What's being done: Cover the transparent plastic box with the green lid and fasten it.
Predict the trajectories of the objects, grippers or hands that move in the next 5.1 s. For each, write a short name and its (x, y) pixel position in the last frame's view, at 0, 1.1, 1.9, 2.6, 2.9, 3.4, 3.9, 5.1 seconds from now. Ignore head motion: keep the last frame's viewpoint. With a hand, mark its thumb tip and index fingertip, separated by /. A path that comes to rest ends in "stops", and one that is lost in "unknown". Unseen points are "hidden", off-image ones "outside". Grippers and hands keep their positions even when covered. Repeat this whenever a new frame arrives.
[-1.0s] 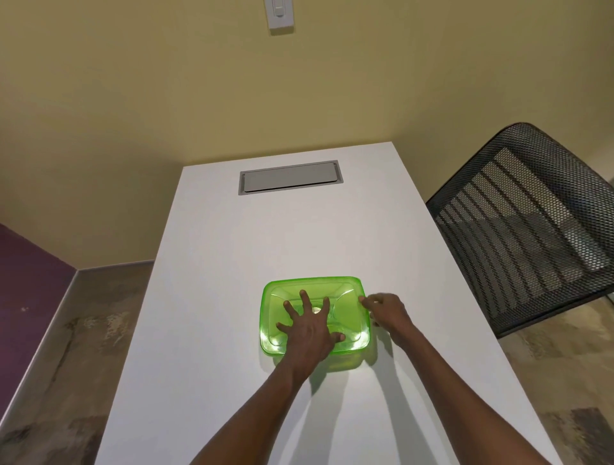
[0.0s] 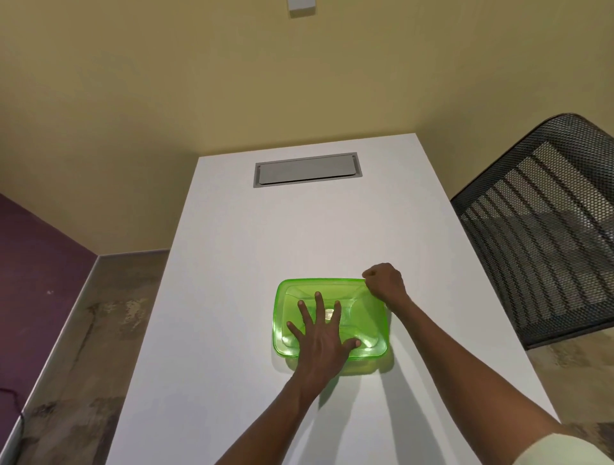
left hand: (365, 338)/(336, 301) (276, 286)/(285, 304) (277, 287)/(282, 306) (279, 291)/(281, 304) (279, 320)/(282, 332) (283, 353)/(282, 351) (282, 354)/(284, 352) (362, 348)/(341, 322)
right hand: (371, 282)/(366, 284) (284, 278)/(300, 282) (284, 280)/(301, 280) (286, 292)/(296, 278) (284, 338)/(290, 335) (294, 368)/(291, 370) (291, 375)/(289, 376) (371, 344)/(387, 351)

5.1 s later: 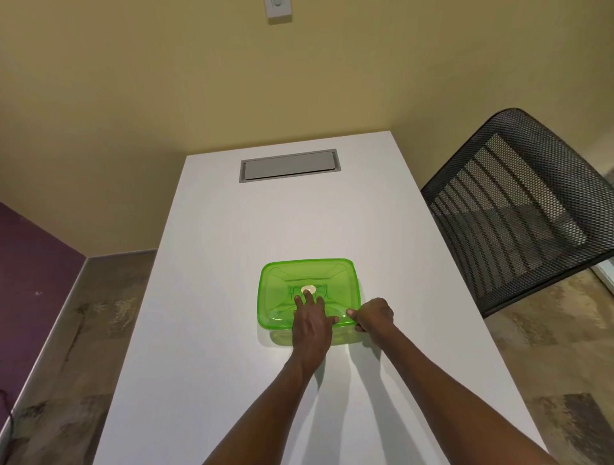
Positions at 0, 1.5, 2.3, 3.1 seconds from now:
left hand: (336, 315)/(317, 294) (320, 279)/(313, 259) (301, 288)/(289, 267) (303, 289)/(295, 267)
right hand: (345, 313)/(358, 317) (336, 260)/(349, 252) (315, 286)/(327, 264) (312, 287)/(322, 263)

